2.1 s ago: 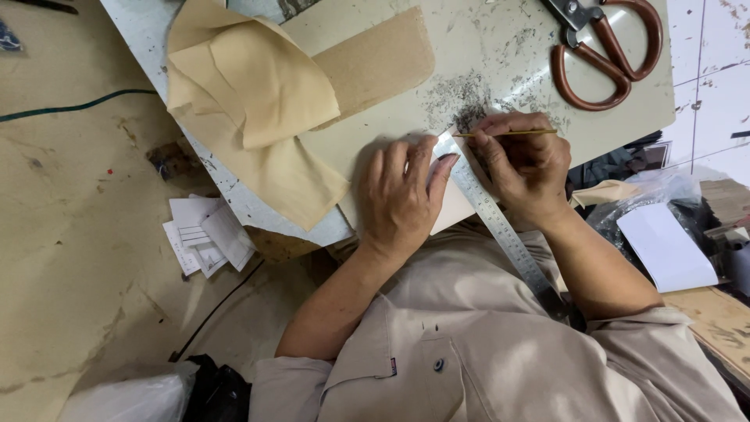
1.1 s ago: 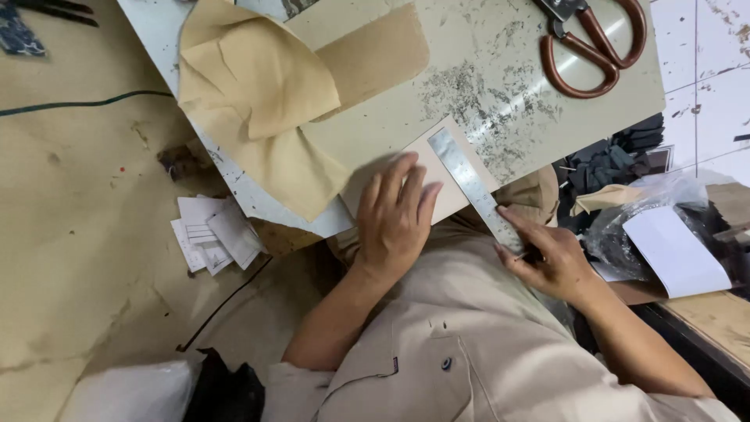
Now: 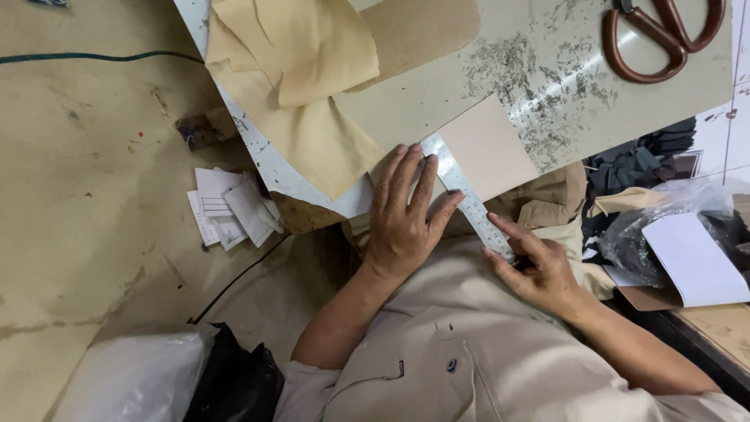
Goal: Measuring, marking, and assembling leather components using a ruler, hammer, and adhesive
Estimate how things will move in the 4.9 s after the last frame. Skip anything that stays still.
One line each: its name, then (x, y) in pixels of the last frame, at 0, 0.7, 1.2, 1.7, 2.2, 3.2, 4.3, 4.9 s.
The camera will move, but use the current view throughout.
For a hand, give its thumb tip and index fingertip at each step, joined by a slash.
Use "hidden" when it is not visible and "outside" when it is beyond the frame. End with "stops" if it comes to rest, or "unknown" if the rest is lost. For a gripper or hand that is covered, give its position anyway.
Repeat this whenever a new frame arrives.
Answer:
right hand: (489, 256)/(491, 216) (484, 255)/(488, 217) (482, 255)/(484, 216) (485, 257)/(488, 219) (556, 183)/(528, 201) (472, 134)/(485, 124) (465, 138)/(481, 129) (457, 142)/(477, 133)

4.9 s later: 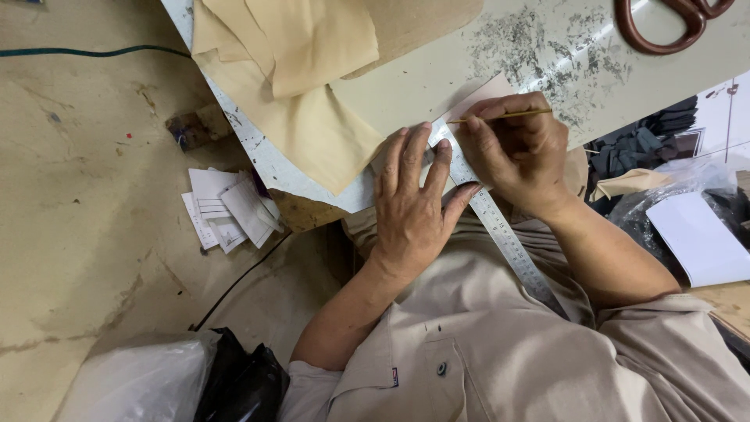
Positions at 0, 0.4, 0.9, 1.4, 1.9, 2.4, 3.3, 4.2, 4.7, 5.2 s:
steel ruler: (499, 227) (500, 228) (498, 226) (641, 93) (579, 66) (569, 58) (573, 57) (567, 58) (570, 55) (561, 60)
thin brass marking pen: (500, 116) (501, 118) (538, 100) (572, 82) (606, 65) (606, 64) (610, 66) (607, 64) stops
left hand: (478, 186)/(447, 144) (478, 187)/(447, 144) (482, 186)/(444, 145) (483, 185)/(444, 167) (482, 179)/(458, 162) (482, 178)/(457, 155) (478, 177)/(462, 156) (461, 173)/(474, 142) (461, 170)/(474, 142) (508, 174)/(492, 124)
right hand: (465, 125)/(486, 114) (468, 124)/(486, 116) (504, 253)/(510, 205) (662, 119)/(655, 78) (594, 74)/(563, 48) (591, 63)/(561, 41) (591, 65)/(559, 43) (583, 64)/(556, 39) (588, 61)/(556, 41) (582, 69)/(553, 40)

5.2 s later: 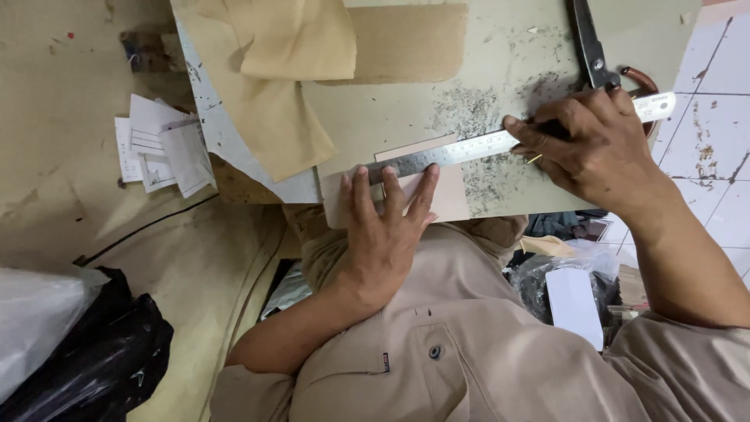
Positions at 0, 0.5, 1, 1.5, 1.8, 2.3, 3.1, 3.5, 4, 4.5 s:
steel ruler: (509, 140) (511, 139) (514, 139) (515, 138) (514, 139) (511, 140) (514, 138) (509, 141) (555, 116) (505, 94)
thin brass marking pen: (536, 158) (537, 159) (539, 159) (541, 156) (567, 131) (393, 169) (455, 154) (512, 159) (578, 165) (509, 99)
left hand: (438, 213)/(436, 170) (453, 211)/(441, 165) (458, 210)/(449, 166) (457, 209)/(449, 164) (457, 209)/(448, 165) (451, 212)/(440, 176) (452, 210)/(446, 166) (457, 207)/(446, 167) (437, 200)/(373, 150) (424, 186)/(393, 157)
right hand: (523, 152)/(508, 121) (522, 151)/(509, 121) (528, 155)/(510, 122) (521, 154)/(511, 115) (579, 132)/(543, 120) (414, 166)/(405, 169) (465, 159)/(457, 161) (515, 147)/(500, 140) (565, 136)/(574, 140) (518, 89)/(520, 58)

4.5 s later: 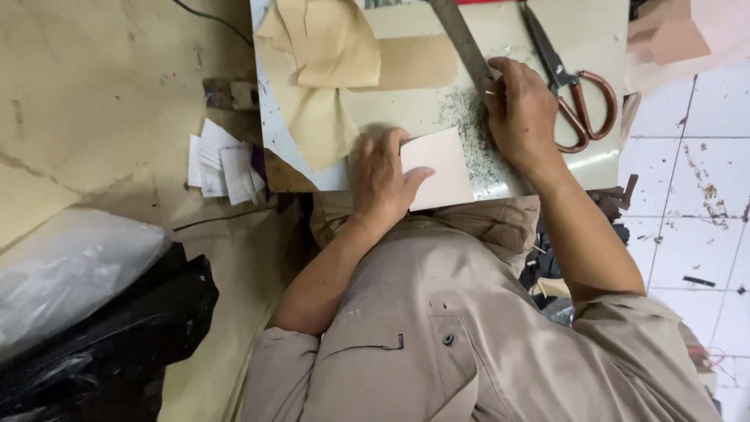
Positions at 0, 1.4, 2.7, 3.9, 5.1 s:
thin brass marking pen: (491, 93) (529, 71) stops
pale beige leather piece: (432, 170) (491, 201) (499, 203) (511, 205) (516, 209)
left hand: (431, 171)/(405, 144) (473, 194)/(481, 150) (481, 185)/(484, 172) (484, 193)/(489, 183) (495, 198)/(506, 194)
right hand: (497, 88)/(495, 64) (502, 180)/(517, 154) (495, 187)/(493, 178) (516, 194)/(518, 184) (528, 205)/(526, 195)

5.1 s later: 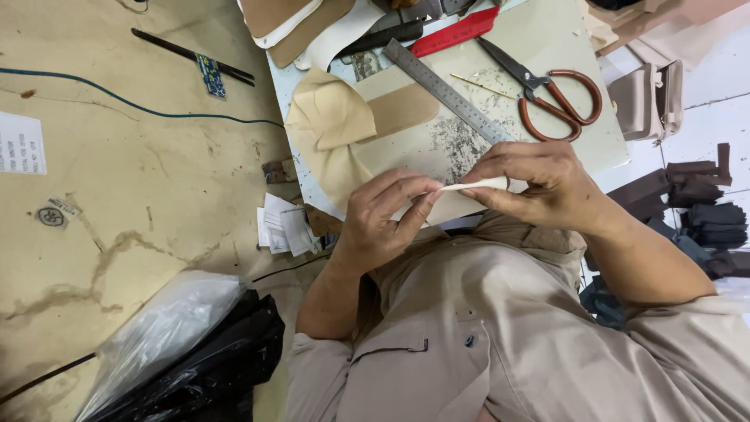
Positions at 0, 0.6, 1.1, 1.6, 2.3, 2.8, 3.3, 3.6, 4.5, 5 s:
pale beige leather piece: (462, 197) (460, 201) (461, 201) (462, 202) (464, 202) (469, 203) (462, 200) (450, 205) (419, 222) (415, 213)
left hand: (437, 192)/(442, 187) (449, 195)/(454, 188) (452, 198)/(458, 191) (457, 197)/(463, 190) (459, 196)/(465, 189) (465, 200)/(470, 193) (447, 196)/(449, 194) (432, 203)/(435, 201) (403, 213)/(399, 219) (407, 184)/(398, 196)
right hand: (467, 192)/(461, 184) (466, 199)/(461, 192) (475, 196)/(470, 188) (475, 197)/(472, 189) (476, 198)/(475, 192) (481, 199)/(481, 194) (481, 189)/(475, 184) (465, 199)/(458, 197) (430, 155)/(431, 152) (360, 45)/(350, 41)

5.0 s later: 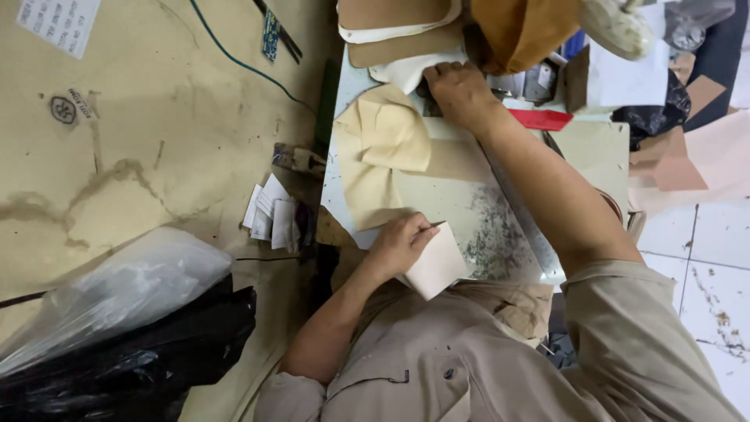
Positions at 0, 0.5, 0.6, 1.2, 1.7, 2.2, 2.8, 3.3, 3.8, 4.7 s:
pale beige leather piece: (432, 260) (432, 258) (433, 255) (434, 256) (436, 256) (436, 256) (436, 256) (438, 260) (437, 256) (470, 258)
black-handled hammer: (459, 80) (495, 110) (505, 143) (481, 226) (489, 243) (504, 265) (513, 276) (487, 237) (486, 219) (582, 173)
left hand: (437, 231)/(422, 237) (434, 227)/(426, 231) (435, 224)/(426, 230) (436, 225)/(427, 225) (437, 226)/(427, 225) (437, 225)/(427, 227) (438, 227)/(427, 228) (438, 227)/(427, 228) (438, 229)/(428, 226) (453, 236)/(445, 236)
right hand: (442, 88)/(434, 79) (482, 112)/(483, 100) (495, 144)/(495, 133) (479, 234)/(471, 211) (485, 251)/(477, 226) (497, 269)/(492, 247) (507, 284)/(502, 260) (482, 244)/(474, 216) (481, 226)/(468, 199) (517, 210)/(512, 197)

